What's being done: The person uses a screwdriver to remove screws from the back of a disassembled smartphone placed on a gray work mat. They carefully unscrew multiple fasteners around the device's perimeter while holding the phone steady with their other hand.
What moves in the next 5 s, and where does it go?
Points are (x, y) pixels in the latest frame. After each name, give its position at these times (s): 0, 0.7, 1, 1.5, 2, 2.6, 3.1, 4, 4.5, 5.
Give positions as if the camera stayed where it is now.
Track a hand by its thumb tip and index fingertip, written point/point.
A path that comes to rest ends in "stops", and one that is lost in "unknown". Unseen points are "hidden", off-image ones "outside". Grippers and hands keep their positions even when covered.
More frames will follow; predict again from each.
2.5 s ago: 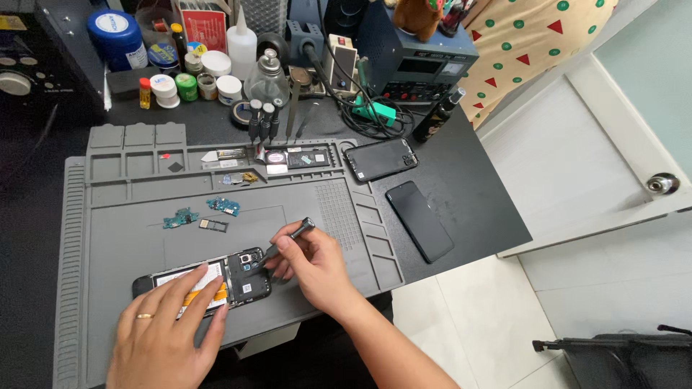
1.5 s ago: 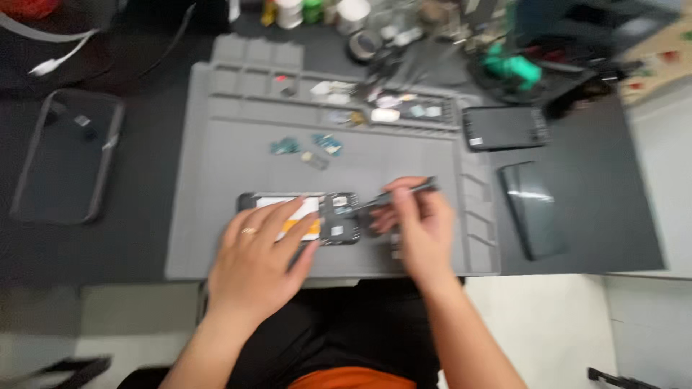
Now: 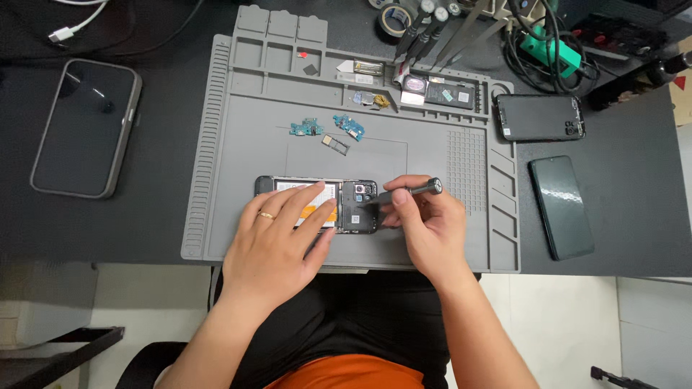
disassembled smartphone with exposed battery: (317, 205) (317, 206) (316, 206) (316, 202) (315, 203) (336, 201) (372, 213) (306, 214) (300, 211) (300, 208)
dark gray precision screwdriver: (400, 194) (404, 191) (423, 160) (422, 96) (414, 101) (428, 87) (424, 82) (419, 94) (421, 159) (397, 188)
left hand: (329, 226)/(331, 204) (329, 226)/(332, 203) (329, 227)/(331, 206) (329, 221)/(329, 203) (328, 224)/(328, 204) (354, 238)/(340, 180) (397, 194)/(398, 130) (260, 199)/(230, 157) (348, 241)/(343, 207) (346, 236)/(342, 207)
right hand: (397, 191)/(390, 190) (399, 188)/(389, 188) (420, 154)/(405, 159) (422, 86)/(410, 94) (409, 87)/(399, 103) (420, 78)/(423, 113) (413, 81)/(403, 88) (414, 83)/(405, 96) (418, 150)/(411, 156) (389, 183)/(384, 184)

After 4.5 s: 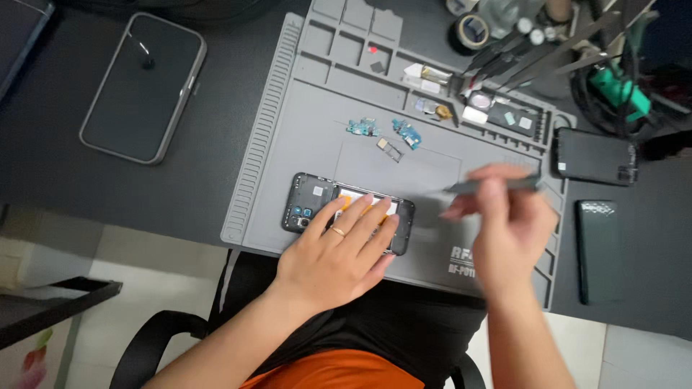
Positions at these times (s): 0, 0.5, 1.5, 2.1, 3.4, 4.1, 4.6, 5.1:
dark gray precision screwdriver: (489, 186) (453, 209) (413, 194) (417, 199) (428, 213) (420, 251) (424, 240) (416, 257)
left hand: (392, 254)/(393, 219) (391, 248)/(393, 218) (386, 255)/(394, 225) (384, 256)/(391, 226) (372, 234)/(377, 225) (387, 252)/(379, 234) (384, 249)/(378, 233) (382, 245)/(379, 240)
right hand: (490, 178)/(476, 180) (446, 203)/(438, 202) (419, 193)/(423, 197) (416, 212)/(412, 191) (431, 218)/(421, 211) (414, 259)/(416, 253) (418, 242)/(421, 241) (408, 261)/(410, 258)

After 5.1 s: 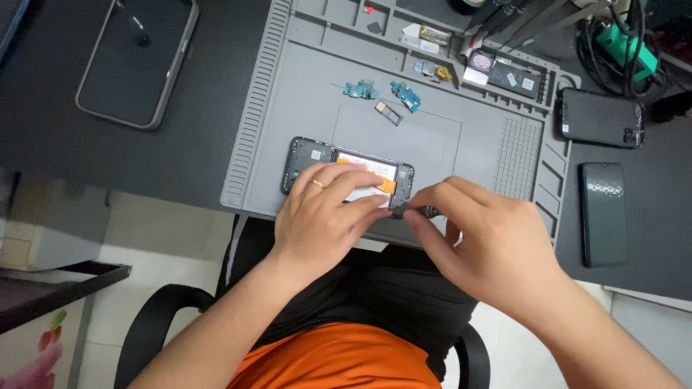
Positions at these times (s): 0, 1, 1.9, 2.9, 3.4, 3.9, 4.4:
dark gray precision screwdriver: (422, 212) (426, 199) (426, 198) (422, 199) (397, 194) (432, 200) (420, 214)
left hand: (388, 205)/(384, 199) (386, 204)/(380, 195) (382, 203)/(370, 203) (379, 199)/(379, 201) (378, 199)/(376, 199) (386, 207)/(375, 207) (381, 197)/(379, 199)
right hand: (414, 216)/(416, 212) (420, 202)/(425, 199) (422, 201)/(426, 201) (418, 201)/(424, 198) (426, 205)/(412, 195) (428, 206)/(423, 201) (416, 219)/(415, 212)

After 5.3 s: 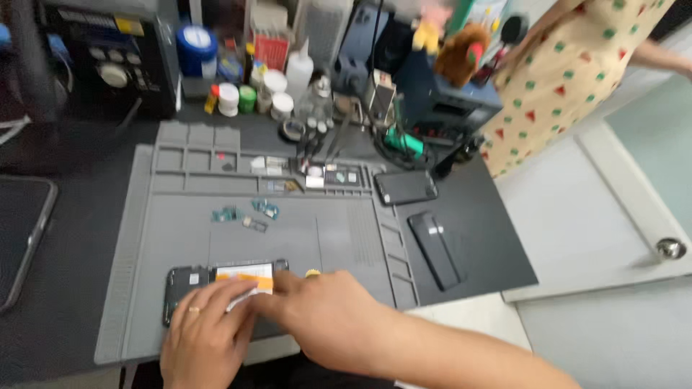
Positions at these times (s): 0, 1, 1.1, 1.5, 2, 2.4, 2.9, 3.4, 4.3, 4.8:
left hand: (253, 302)/(256, 294) (255, 303)/(253, 304) (256, 304)/(253, 306) (263, 306)/(255, 304) (262, 302)/(262, 304) (265, 305)/(263, 307) stops
right hand: (303, 318)/(257, 297) (285, 313)/(287, 304) (297, 309)/(292, 307) (298, 315)/(272, 300) (289, 304)/(290, 299) (289, 305)/(290, 299) (289, 305)/(290, 299) (288, 305)/(292, 301) (287, 310)/(294, 301) (273, 305)/(292, 298)

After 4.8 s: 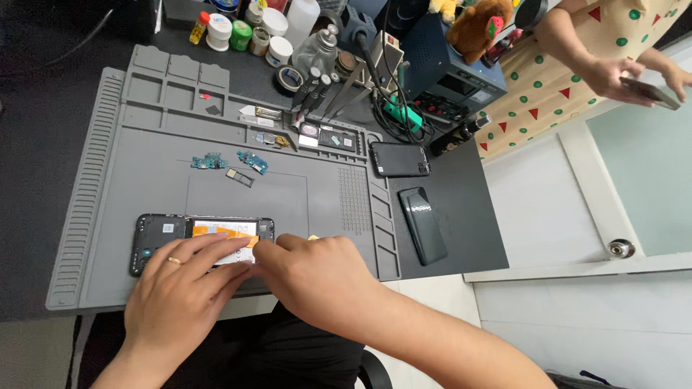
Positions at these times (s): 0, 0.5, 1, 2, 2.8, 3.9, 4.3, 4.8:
dark gray precision screwdriver: hidden hidden hidden (278, 261) (280, 260) (274, 233) hidden hidden
right hand: (257, 265)/(278, 260) (252, 271)/(270, 256) (259, 264)/(273, 257) (280, 267)/(276, 260) (280, 267)/(277, 258) (282, 236)/(281, 233) (278, 233)/(287, 235) (268, 221)/(293, 223)

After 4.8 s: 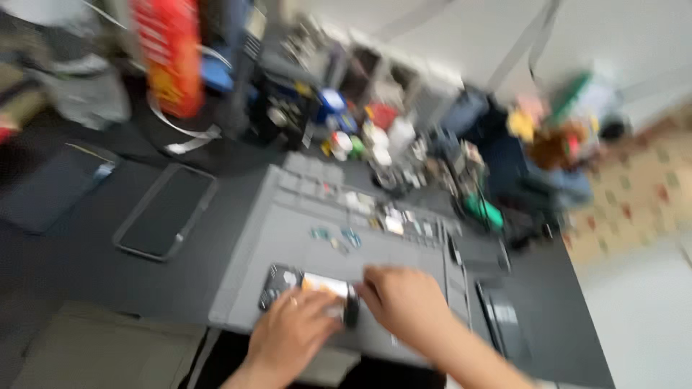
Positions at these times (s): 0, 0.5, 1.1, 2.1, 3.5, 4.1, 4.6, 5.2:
dark gray precision screwdriver: hidden hidden hidden hidden (374, 298) (373, 298) (378, 288) (379, 285)
right hand: (358, 289)/(377, 294) (355, 290)/(368, 297) (356, 293)/(363, 290) (373, 305)/(359, 297) (370, 305)/(368, 299) (369, 304)/(367, 298) (376, 293)/(375, 288) (375, 291)/(375, 284)

